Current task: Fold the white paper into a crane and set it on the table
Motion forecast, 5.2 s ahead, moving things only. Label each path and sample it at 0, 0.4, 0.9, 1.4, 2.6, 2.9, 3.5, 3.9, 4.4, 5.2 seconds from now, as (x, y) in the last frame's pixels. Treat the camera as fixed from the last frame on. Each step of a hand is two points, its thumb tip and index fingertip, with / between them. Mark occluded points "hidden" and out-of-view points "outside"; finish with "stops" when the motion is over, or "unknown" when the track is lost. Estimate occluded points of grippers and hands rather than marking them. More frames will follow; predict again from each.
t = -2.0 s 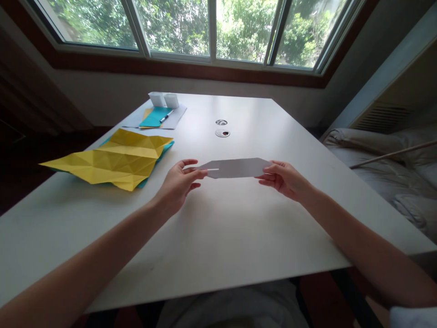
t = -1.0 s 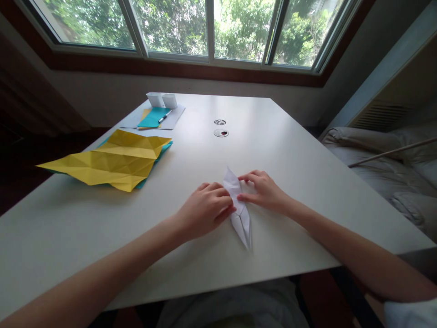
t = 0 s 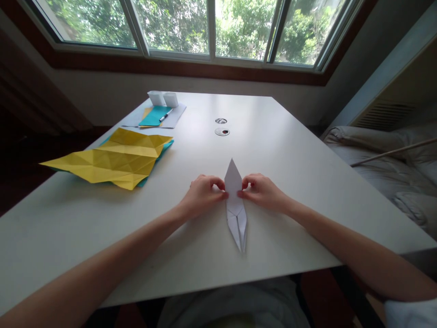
left hand: (228, 194)/(225, 192) (230, 196)/(226, 199) (230, 199)/(231, 200) (230, 201)/(235, 204) (225, 195)/(224, 200) (226, 196)/(224, 199) (228, 201)/(227, 202) (229, 204)/(231, 205) (230, 208)/(230, 208) (228, 211)/(228, 213)
right hand: (239, 194)/(244, 193) (240, 196)/(246, 195) (241, 197)/(243, 197) (248, 201)/(238, 203) (245, 195)/(244, 196) (243, 197)/(248, 199) (246, 199)/(243, 201) (247, 204)/(244, 205) (247, 207)/(245, 208) (247, 206)/(245, 209)

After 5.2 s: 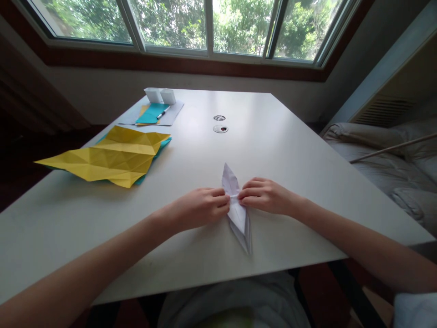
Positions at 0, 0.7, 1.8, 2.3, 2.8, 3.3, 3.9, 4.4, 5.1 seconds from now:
white folded origami paper: (236, 207) (236, 206) (235, 207) (236, 208) (236, 208) (236, 208) (234, 207) (228, 193) (231, 197)
left hand: (225, 208)/(226, 210) (217, 215)/(228, 212) (233, 212)/(228, 216) (240, 229)/(230, 213) (233, 234)/(232, 216) (218, 220)/(232, 216) (219, 215)/(228, 214) (227, 199)/(221, 191) (230, 196)/(223, 178)
right hand: (245, 202)/(243, 206) (249, 205)/(241, 206) (239, 210)/(233, 198) (243, 229)/(233, 195) (238, 227)/(233, 195) (239, 234)/(233, 195) (240, 238)/(234, 199) (247, 190)/(247, 190) (236, 193)/(234, 178)

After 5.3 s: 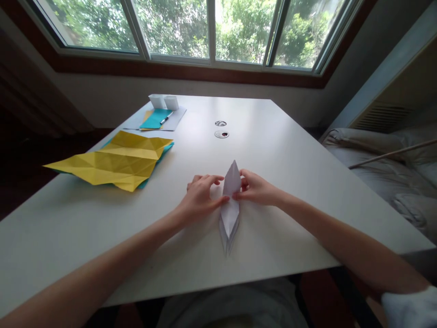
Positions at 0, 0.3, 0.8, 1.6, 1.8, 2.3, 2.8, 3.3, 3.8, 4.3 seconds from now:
white folded origami paper: (231, 202) (244, 175) (245, 191) (234, 206) (231, 193) (231, 189) (231, 200) (234, 188) (239, 176) (230, 183)
left hand: (228, 196)/(224, 181) (226, 189)/(225, 181) (217, 186)/(221, 183) (220, 207)/(228, 204) (226, 207)/(229, 206) (226, 202)/(229, 204) (223, 191)/(222, 187) (224, 188)/(227, 182) (227, 186)/(233, 180) (230, 186)/(224, 186)
right hand: (235, 198)/(232, 184) (249, 174)/(246, 170) (248, 182)/(239, 183) (244, 205)/(233, 206) (243, 198)/(233, 200) (243, 201)/(240, 202) (240, 196)/(235, 190) (237, 188)/(237, 175) (242, 176)/(234, 172) (232, 189)/(230, 188)

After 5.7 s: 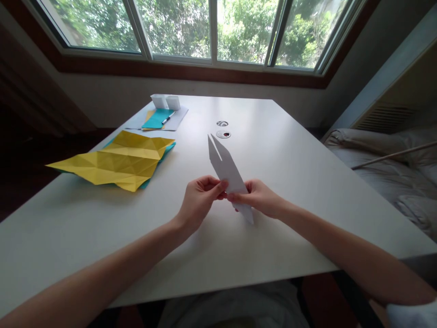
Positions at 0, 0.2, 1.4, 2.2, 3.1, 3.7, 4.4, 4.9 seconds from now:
white folded origami paper: (230, 178) (228, 175) (232, 208) (232, 206) (238, 208) (238, 211) stops
left hand: (230, 183)/(222, 188) (226, 180)/(220, 185) (226, 200)/(229, 199) (225, 204)/(232, 207) (227, 199)/(228, 180) (228, 201)/(230, 195) (231, 199)/(230, 199) (232, 204)/(228, 205)
right hand: (229, 200)/(230, 203) (232, 206)/(234, 209) (246, 201)/(233, 201) (244, 199)/(238, 201) (240, 197)/(236, 193) (237, 198)/(232, 186) (237, 199)/(231, 191) (235, 202)/(236, 200)

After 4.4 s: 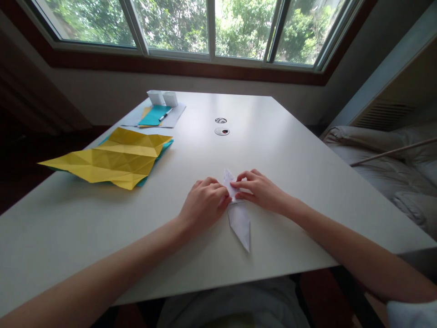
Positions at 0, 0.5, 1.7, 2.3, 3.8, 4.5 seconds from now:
white folded origami paper: (237, 209) (237, 210) (237, 207) (234, 204) (235, 196) (234, 205)
left hand: (230, 197)/(229, 197) (231, 201)/(227, 203) (228, 199)/(226, 198) (229, 189)/(224, 173) (231, 188)/(223, 176) (225, 200)/(234, 201)
right hand: (236, 196)/(230, 188) (235, 199)/(235, 197) (237, 199)/(236, 184) (234, 197)/(234, 184) (236, 187)/(240, 191) (242, 194)/(236, 195)

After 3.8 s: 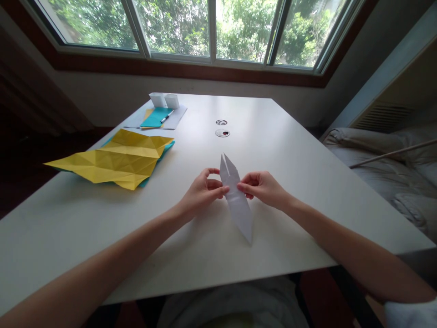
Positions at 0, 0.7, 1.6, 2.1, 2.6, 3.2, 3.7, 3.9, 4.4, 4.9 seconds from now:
white folded origami paper: (235, 196) (234, 204) (234, 185) (233, 183) (232, 184) (232, 185) (233, 185) (234, 184) (227, 182) (231, 166)
left hand: (231, 188)/(224, 177) (225, 200)/(233, 201) (226, 195)/(229, 184) (229, 198)/(232, 197) (229, 202)/(234, 200) (225, 208)/(232, 205) (222, 207)/(234, 205) (224, 204)/(233, 201) (225, 190)/(222, 187) (228, 183)/(232, 178)
right hand: (236, 187)/(239, 191) (242, 195)/(235, 195) (241, 192)/(241, 192) (238, 194)/(237, 174) (238, 194)/(236, 193) (237, 198)/(235, 192) (240, 197)/(240, 180) (239, 197)/(240, 179) (236, 196)/(233, 182) (233, 187)/(233, 180)

